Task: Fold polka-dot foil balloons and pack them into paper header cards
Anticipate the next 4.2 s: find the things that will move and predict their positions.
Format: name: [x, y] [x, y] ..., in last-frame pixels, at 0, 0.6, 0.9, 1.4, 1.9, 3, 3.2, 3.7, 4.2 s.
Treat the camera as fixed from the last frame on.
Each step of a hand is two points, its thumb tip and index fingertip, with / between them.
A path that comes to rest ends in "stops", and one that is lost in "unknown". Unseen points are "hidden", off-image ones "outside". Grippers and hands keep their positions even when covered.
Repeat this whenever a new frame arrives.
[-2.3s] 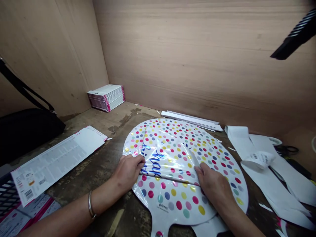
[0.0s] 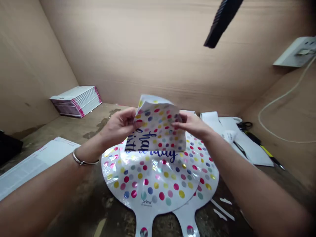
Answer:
polka-dot foil balloon: [157, 126] [154, 177] [154, 160] [155, 161] [162, 159] [161, 171] [161, 180] [157, 177] [158, 158]
left hand: [143, 125]/[141, 122] [128, 178]/[135, 178] [131, 164]/[130, 169] [132, 161]/[137, 154] unknown
right hand: [172, 125]/[171, 115] [181, 187]/[168, 179] [177, 166]/[179, 176] [175, 159]/[177, 161] [169, 161]/[166, 154] [170, 161]/[169, 157] [179, 185]/[164, 165] [174, 182]/[165, 182] [172, 165]/[175, 168]

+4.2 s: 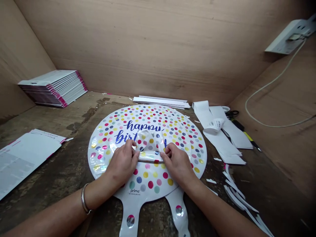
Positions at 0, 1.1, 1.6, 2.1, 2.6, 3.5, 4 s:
polka-dot foil balloon: [150, 146] [154, 155] [150, 161] hidden hidden [154, 159] [170, 164]
white paper header card: [24, 160] [24, 160] [24, 160] outside [128, 162] [133, 162] [134, 164]
left hand: [138, 151]/[137, 148] [144, 154]/[148, 147] [134, 155]/[139, 159] [19, 180]/[12, 171] [121, 181]/[133, 163] [142, 187]/[145, 145] [141, 188]/[148, 144]
right hand: [163, 152]/[166, 155] [184, 155]/[161, 152] [152, 155]/[152, 146] unknown

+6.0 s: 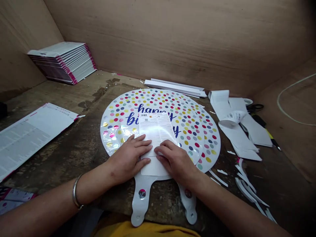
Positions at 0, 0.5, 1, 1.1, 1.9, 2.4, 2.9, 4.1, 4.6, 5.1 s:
white paper header card: [157, 144] [153, 142] [152, 142] [153, 142] [150, 140] [161, 144] [158, 140] [170, 126] [193, 140] [195, 144]
left hand: [149, 160]/[154, 148] [148, 160]/[154, 147] [148, 159]/[154, 147] [148, 160]/[154, 147] [145, 157]/[152, 144] [148, 177]/[154, 149] [145, 166]/[151, 159] [158, 153]/[150, 138] [168, 159]/[166, 152] [169, 160]/[164, 152]
right hand: [160, 154]/[155, 153] [160, 156]/[154, 155] [159, 158]/[153, 158] [160, 159]/[156, 162] [200, 179]/[203, 187] [168, 175]/[168, 146] [173, 163]/[165, 161] [181, 143]/[175, 149] [181, 159]/[177, 143] [188, 173]/[181, 174]

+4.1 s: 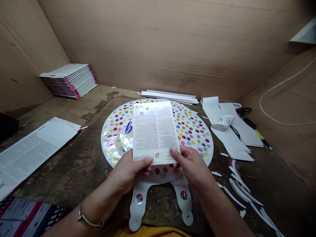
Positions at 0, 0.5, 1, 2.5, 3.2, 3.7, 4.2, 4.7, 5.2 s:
white paper header card: [155, 133] [160, 138] [159, 139] [131, 134] [67, 63] [65, 69] stops
left hand: [153, 158]/[146, 145] [162, 163]/[161, 157] [162, 164]/[159, 157] [126, 143]/[138, 132] [70, 70]/[66, 64] [127, 184]/[137, 170] [135, 174]/[143, 172] [151, 164]/[153, 167] [154, 141]/[147, 149]
right hand: [173, 147]/[169, 153] [173, 162]/[170, 147] [178, 174]/[173, 175] unknown

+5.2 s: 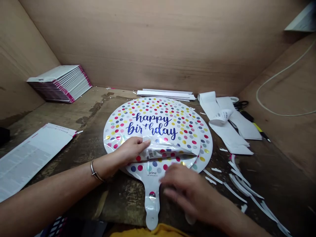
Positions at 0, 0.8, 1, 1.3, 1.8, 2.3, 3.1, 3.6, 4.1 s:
polka-dot foil balloon: [152, 129] [150, 111] [152, 113] [223, 75] [167, 121] [153, 132] [151, 128] [153, 130] [151, 133]
left hand: [151, 142]/[144, 150] [139, 142]/[139, 139] unknown
right hand: [169, 182]/[162, 175] [164, 114]/[163, 114] [172, 115]/[170, 116] [218, 69]/[212, 71] [166, 145]/[153, 139] [196, 160]/[177, 147] [189, 128]/[192, 135] [190, 129]/[191, 135] [187, 133]/[188, 139]

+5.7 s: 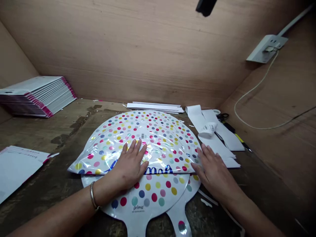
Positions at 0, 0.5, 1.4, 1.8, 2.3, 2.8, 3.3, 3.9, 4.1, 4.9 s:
polka-dot foil balloon: [138, 150] [144, 151] [151, 180] [144, 182] [149, 168] [142, 144] [144, 149] [145, 149] [142, 150] [140, 152]
left hand: [147, 161]/[146, 145] [100, 159]/[99, 145] [129, 173]/[136, 171] [116, 183]/[128, 178] [114, 162]/[115, 165] [116, 160]/[117, 155] [132, 155]/[137, 145] [144, 163]/[146, 148] [128, 149]/[126, 137] [124, 136]/[113, 134]
right hand: [184, 165]/[186, 149] [173, 174]/[161, 160] [187, 200]/[170, 168] [181, 184]/[168, 170] [175, 156]/[169, 159] [168, 147]/[173, 156] [165, 149]/[169, 154] [165, 153]/[163, 141] [150, 162]/[145, 150] [151, 162]/[146, 150]

